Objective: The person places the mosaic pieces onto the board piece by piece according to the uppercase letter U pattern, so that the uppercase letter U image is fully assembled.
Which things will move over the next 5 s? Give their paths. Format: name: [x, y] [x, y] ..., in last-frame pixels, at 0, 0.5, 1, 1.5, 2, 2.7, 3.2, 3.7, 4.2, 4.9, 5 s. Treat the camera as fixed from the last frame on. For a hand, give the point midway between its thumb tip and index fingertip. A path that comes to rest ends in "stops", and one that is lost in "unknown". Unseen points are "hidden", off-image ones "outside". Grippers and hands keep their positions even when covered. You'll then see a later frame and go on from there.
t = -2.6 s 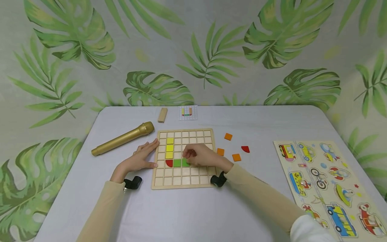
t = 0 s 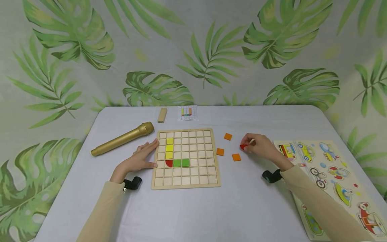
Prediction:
red quarter-circle tile: [244, 147] [227, 145] [205, 155] [193, 162] stops
orange square tile: [236, 157] [236, 157] [236, 157] [236, 157] [236, 157] [236, 157] [236, 157] [236, 157] [237, 158] [219, 153] [212, 152]
right hand: [245, 146] [229, 144] [207, 152] [195, 160] [195, 159] [227, 145] [237, 145] [238, 152] [237, 157] [221, 149] [213, 149]

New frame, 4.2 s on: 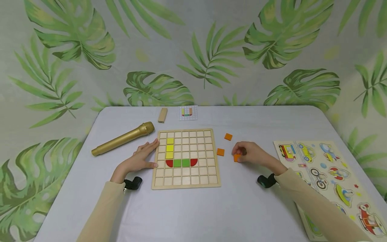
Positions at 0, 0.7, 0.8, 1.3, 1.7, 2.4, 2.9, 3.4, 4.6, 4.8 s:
orange square tile: [238, 158] [220, 153] [212, 152] [194, 154] stops
orange square tile: [221, 152] [221, 152] [221, 152] [221, 152] [221, 152] [221, 152] [221, 152] [220, 152] [214, 147] [206, 146]
right hand: [237, 157] [221, 150] [214, 149] [196, 152] [196, 153] [212, 142] [225, 143] [224, 148] [215, 144] [207, 142]

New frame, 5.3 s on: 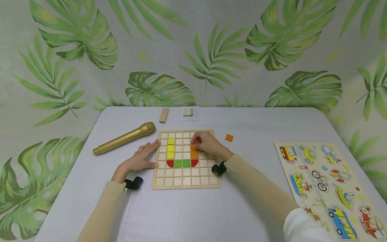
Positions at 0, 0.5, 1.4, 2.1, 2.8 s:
orange square tile: [229, 138] [229, 138] [229, 138] [229, 138] [215, 137]
right hand: [195, 145] [198, 144] [233, 133] [231, 137] [218, 133]

